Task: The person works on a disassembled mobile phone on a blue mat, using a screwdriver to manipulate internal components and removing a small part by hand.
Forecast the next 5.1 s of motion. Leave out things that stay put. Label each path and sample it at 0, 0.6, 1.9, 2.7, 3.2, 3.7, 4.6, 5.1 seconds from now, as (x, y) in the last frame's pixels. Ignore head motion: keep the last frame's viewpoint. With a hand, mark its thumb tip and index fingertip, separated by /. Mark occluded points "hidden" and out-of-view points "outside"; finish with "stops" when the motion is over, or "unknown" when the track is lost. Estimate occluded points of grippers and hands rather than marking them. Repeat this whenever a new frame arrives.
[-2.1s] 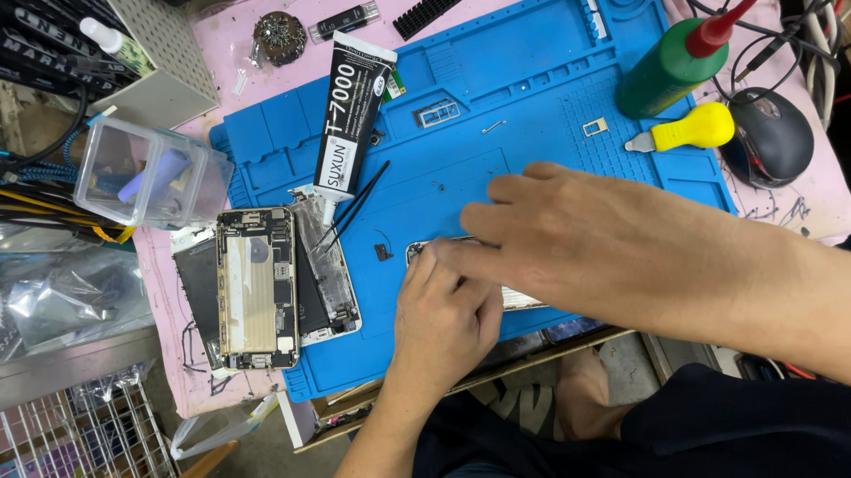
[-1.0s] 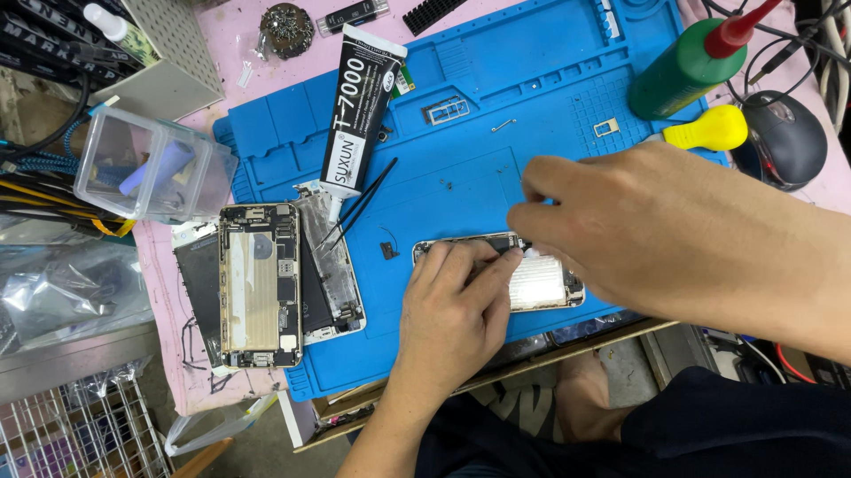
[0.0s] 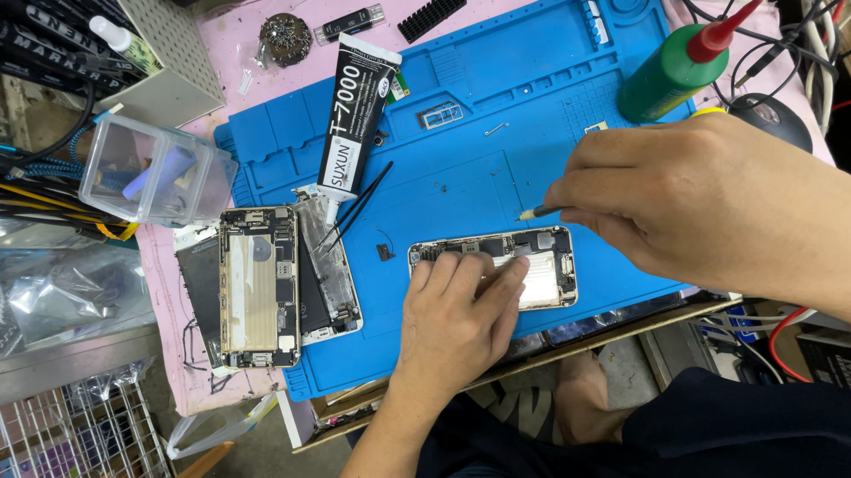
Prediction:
gray screwdriver with red cap: (572, 203) (566, 207) (562, 248) (563, 248) (567, 244) (544, 247) (551, 244) (541, 247)
left hand: (514, 293)/(523, 261) (511, 289)/(518, 258) (511, 269)/(505, 245) (511, 261)/(499, 248) (510, 263)/(496, 246) (508, 260)/(501, 248) (511, 261)/(504, 244) (508, 264)/(505, 251)
right hand: (574, 226)/(558, 202) (572, 226)/(558, 208) (559, 263)/(522, 233) (553, 270)/(516, 234) (555, 266)/(519, 231) (545, 260)/(527, 228) (547, 260)/(516, 230) (542, 261)/(513, 235)

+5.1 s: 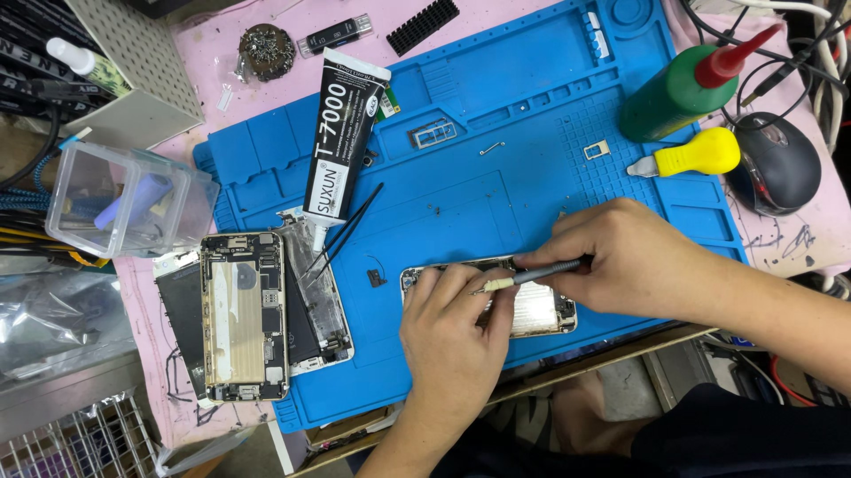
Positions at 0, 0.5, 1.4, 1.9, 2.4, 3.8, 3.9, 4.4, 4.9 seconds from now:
gray screwdriver with red cap: (545, 271) (549, 269) (544, 259) (541, 254) stops
left hand: (510, 291)/(507, 277) (501, 288)/(500, 264) (504, 278)/(503, 269) (504, 281)/(496, 278) (497, 281)/(493, 272) (503, 327)/(508, 277) (520, 330)/(508, 279) (527, 329)/(512, 281) (538, 334)/(506, 274)
right hand: (546, 286)/(515, 258) (540, 287)/(520, 257) (531, 284)/(521, 258) stops

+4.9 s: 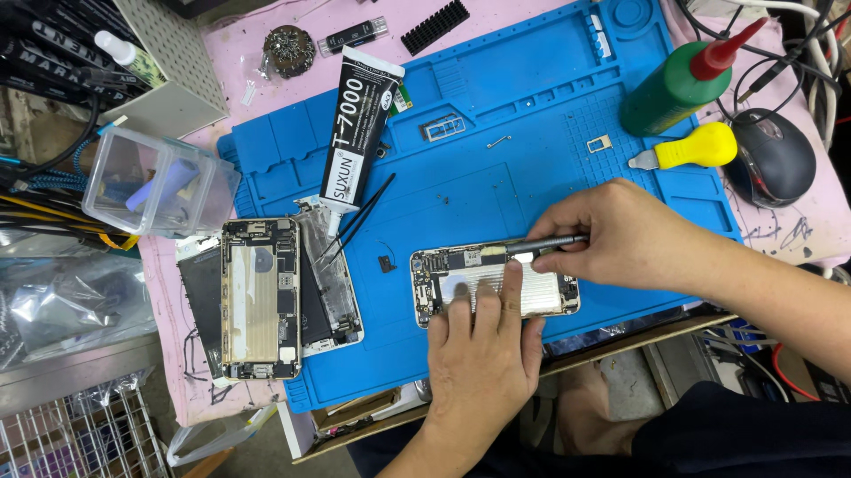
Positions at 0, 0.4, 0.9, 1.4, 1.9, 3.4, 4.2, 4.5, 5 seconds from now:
gray screwdriver with red cap: (541, 244) (540, 244) (546, 245) (549, 257) (548, 253) (546, 238) (517, 239) (480, 199) (490, 176)
left hand: (540, 324)/(510, 265) (540, 326)/(514, 267) (538, 318)/(503, 257) (537, 319)/(517, 268) (533, 315)/(512, 269) (533, 315)/(517, 261) (482, 254)/(474, 233) (448, 228)/(440, 211) (475, 223)/(471, 204)
right hand: (534, 272)/(524, 243) (535, 272)/(531, 235) (536, 270)/(533, 236) (544, 276)/(533, 247) (541, 275)/(533, 244) (541, 255)/(525, 236) (533, 255)/(501, 225) (554, 225)/(552, 178) (543, 265)/(536, 226)

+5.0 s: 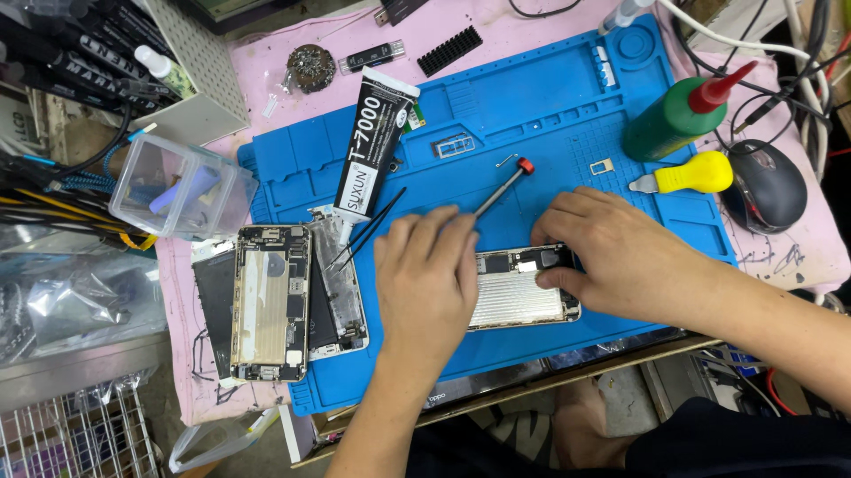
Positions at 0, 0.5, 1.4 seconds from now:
left hand: (477, 243)/(474, 225) (506, 280)/(498, 255) (493, 286)/(511, 270)
right hand: (542, 285)/(536, 247) (542, 282)/(528, 245) (532, 292)/(517, 263)

